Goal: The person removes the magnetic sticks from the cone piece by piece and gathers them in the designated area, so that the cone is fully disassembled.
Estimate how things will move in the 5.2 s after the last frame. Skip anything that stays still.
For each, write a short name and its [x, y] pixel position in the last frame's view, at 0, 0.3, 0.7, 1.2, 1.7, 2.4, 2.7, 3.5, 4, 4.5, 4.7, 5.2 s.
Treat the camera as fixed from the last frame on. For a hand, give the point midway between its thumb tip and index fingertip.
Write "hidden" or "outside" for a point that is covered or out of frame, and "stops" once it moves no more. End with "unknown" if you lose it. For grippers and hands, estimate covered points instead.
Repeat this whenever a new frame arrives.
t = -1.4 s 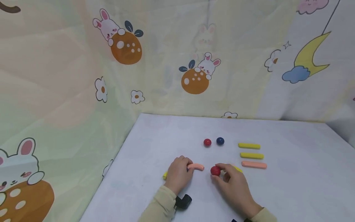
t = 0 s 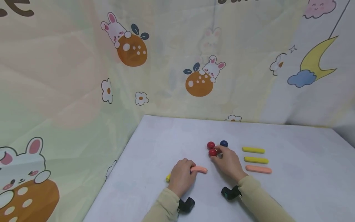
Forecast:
curved pink magnetic stick: [198, 168] [198, 169] [206, 171] [215, 171] [222, 175] [238, 181] stops
dark blue magnetic ball: hidden hidden [196, 174] [200, 173] [195, 167] [196, 167] [196, 168] [210, 179] [217, 177] [218, 175] [225, 166] [226, 152]
curved yellow magnetic stick: [169, 178] [169, 177] [174, 176] [195, 171] [190, 167] [190, 167] [190, 167] [201, 174] [204, 168] [200, 170] stops
left hand: [198, 171] [198, 170] [206, 173] [206, 175] [199, 169] [199, 169] [200, 170] [206, 174] [203, 171] [198, 171] stops
right hand: [215, 154] [217, 155] [211, 174] [218, 176] [225, 177] [240, 183] [241, 183] [209, 181] [215, 178] [217, 176] [225, 168] [227, 153]

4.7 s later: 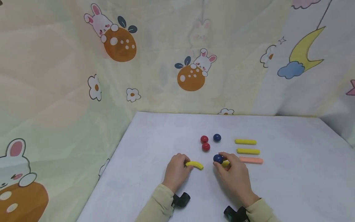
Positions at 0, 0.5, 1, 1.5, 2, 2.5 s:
dark blue magnetic ball: [218, 159] [219, 145] [215, 146] stops
curved yellow magnetic stick: [195, 164] [195, 164] [195, 164] [195, 164] [195, 164] [211, 172]
left hand: [192, 166] [193, 166] [193, 166] [191, 161] [186, 157] [187, 157]
right hand: [218, 161] [220, 146] [217, 146] [218, 146] [199, 167] [217, 175]

